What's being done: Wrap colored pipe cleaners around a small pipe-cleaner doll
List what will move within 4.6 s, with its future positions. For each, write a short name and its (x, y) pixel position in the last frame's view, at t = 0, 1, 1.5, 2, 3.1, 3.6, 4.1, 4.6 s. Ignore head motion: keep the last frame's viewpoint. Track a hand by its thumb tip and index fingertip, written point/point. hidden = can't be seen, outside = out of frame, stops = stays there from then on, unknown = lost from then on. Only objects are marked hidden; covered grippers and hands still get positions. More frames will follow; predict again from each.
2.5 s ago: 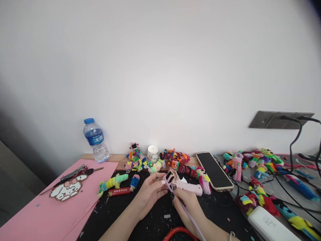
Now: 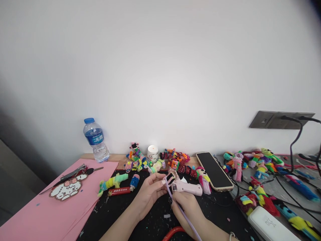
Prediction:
small pipe-cleaner doll: (169, 178) (169, 179) (169, 179) (169, 179) (172, 182) (160, 171) stops
long lavender pipe cleaner: (183, 212) (182, 212) (183, 213) (182, 212) (185, 215) (138, 210) (131, 207) (102, 206)
left hand: (166, 180)/(166, 178) (166, 181)/(166, 179) (166, 181)/(166, 178) (166, 181)/(167, 175) (170, 186)/(170, 180) (159, 172)/(159, 168) (158, 172)/(158, 168) (156, 173)/(156, 168)
right hand: (174, 200)/(176, 210) (174, 200)/(176, 210) (174, 200)/(176, 210) (174, 200)/(176, 210) (174, 200)/(176, 212) (178, 196)/(172, 193) (177, 196)/(171, 182) (179, 186)/(177, 177)

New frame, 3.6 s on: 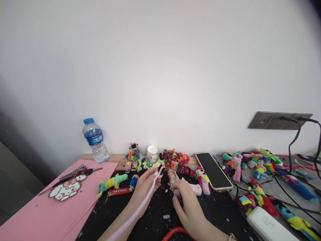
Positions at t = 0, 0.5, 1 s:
long lavender pipe cleaner: (138, 211) (130, 208) (101, 206)
right hand: (177, 196)/(171, 193) (177, 197)/(171, 183) (178, 187)/(177, 178)

